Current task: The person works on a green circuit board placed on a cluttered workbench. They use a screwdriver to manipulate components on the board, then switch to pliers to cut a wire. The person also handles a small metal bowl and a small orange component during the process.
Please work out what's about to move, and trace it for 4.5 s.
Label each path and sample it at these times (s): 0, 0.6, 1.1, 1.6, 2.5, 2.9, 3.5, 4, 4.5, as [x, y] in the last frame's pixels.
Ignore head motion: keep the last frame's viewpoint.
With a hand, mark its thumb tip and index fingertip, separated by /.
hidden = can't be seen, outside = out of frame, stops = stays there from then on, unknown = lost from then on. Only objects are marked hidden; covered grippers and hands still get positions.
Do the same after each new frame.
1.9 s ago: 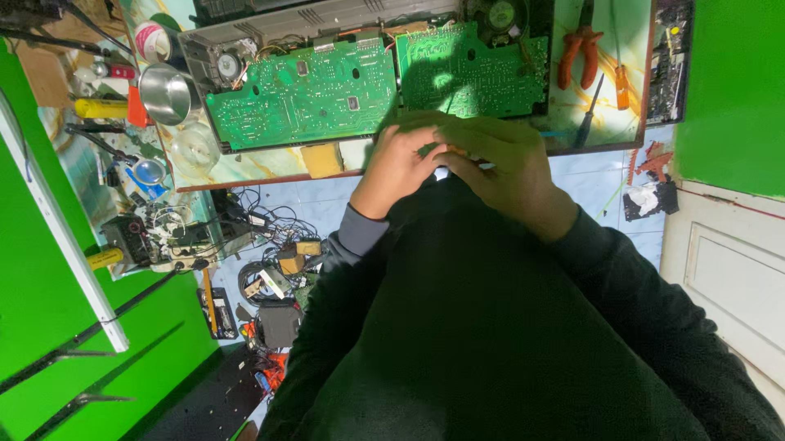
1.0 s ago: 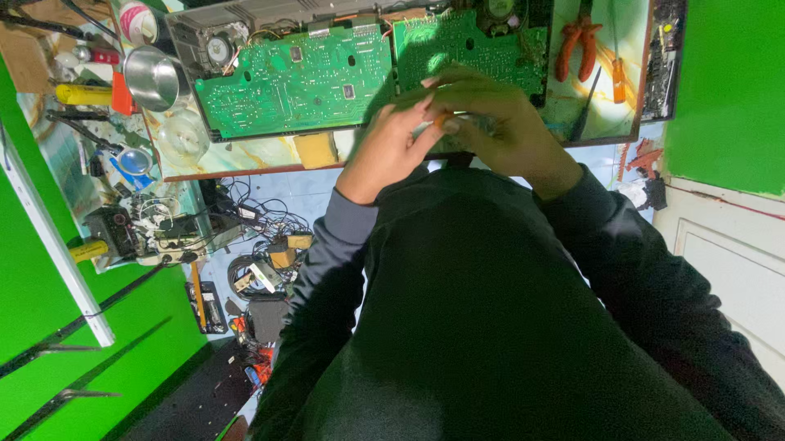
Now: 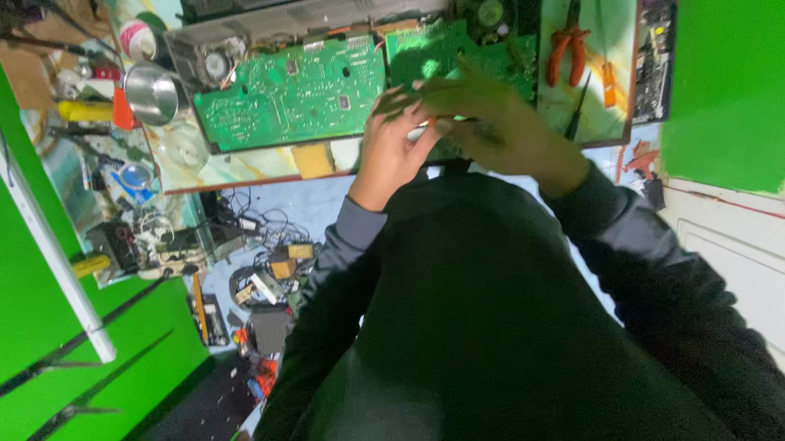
orange-handled screwdriver: [433, 124] [449, 115] [438, 131] [429, 131] [443, 146] [444, 137] [453, 143] [449, 143] [437, 138]
left hand: [441, 126]/[441, 113] [439, 130]/[438, 115] [441, 138]/[438, 120] [436, 137]/[439, 113] [444, 146]/[451, 131] [444, 150]/[446, 133] [445, 143]/[445, 124] [450, 148]/[442, 113] [447, 147]/[451, 130]
right hand: [444, 122]/[425, 114] [453, 132]/[432, 105] [437, 139]/[420, 118] [429, 141]/[420, 120] [449, 154]/[440, 135] [449, 153]/[439, 122] [449, 161]/[439, 118] [440, 161]/[429, 122] [437, 148]/[432, 121]

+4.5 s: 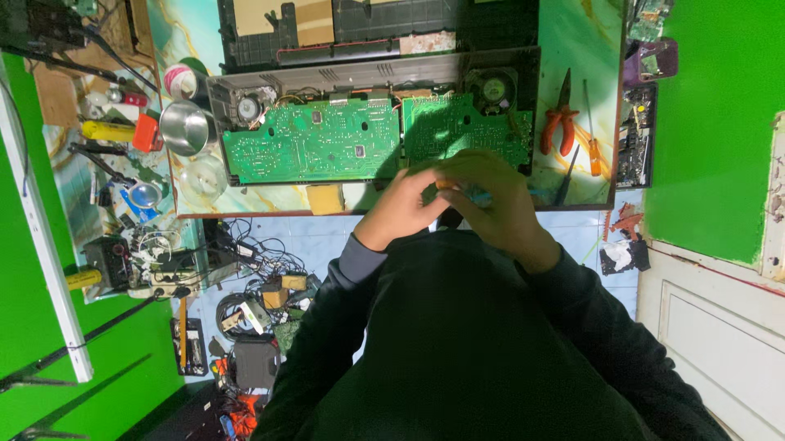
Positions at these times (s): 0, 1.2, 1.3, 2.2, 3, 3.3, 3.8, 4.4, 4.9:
orange-handled screwdriver: [444, 185] [467, 178] [464, 175] [449, 176] [455, 176] [467, 151] [459, 167] [453, 165] [448, 168]
left hand: [451, 193]/[456, 178] [450, 188]/[449, 176] [451, 187]/[453, 165] [442, 183]/[442, 160] [446, 189]/[455, 155] [452, 177]/[455, 148] [450, 181]/[456, 154] [449, 176]/[451, 143] [449, 180]/[457, 161]
right hand: [444, 194]/[442, 171] [448, 185]/[455, 141] [453, 190]/[454, 140] [446, 198]/[453, 152] [450, 189]/[453, 160] [465, 169]/[468, 141] [454, 190]/[468, 128] [447, 176]/[449, 139] [458, 177]/[445, 156]

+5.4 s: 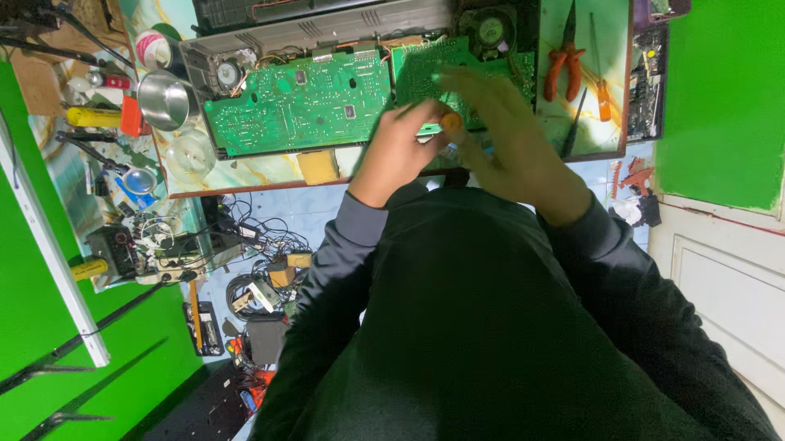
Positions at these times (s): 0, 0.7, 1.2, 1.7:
left hand: [449, 135]/[444, 111] [447, 145]/[452, 124] [447, 140]/[444, 106] [447, 148]/[452, 136]
right hand: [462, 138]/[449, 91] [453, 148]/[432, 109] [436, 155]/[433, 97] [450, 143]/[436, 95]

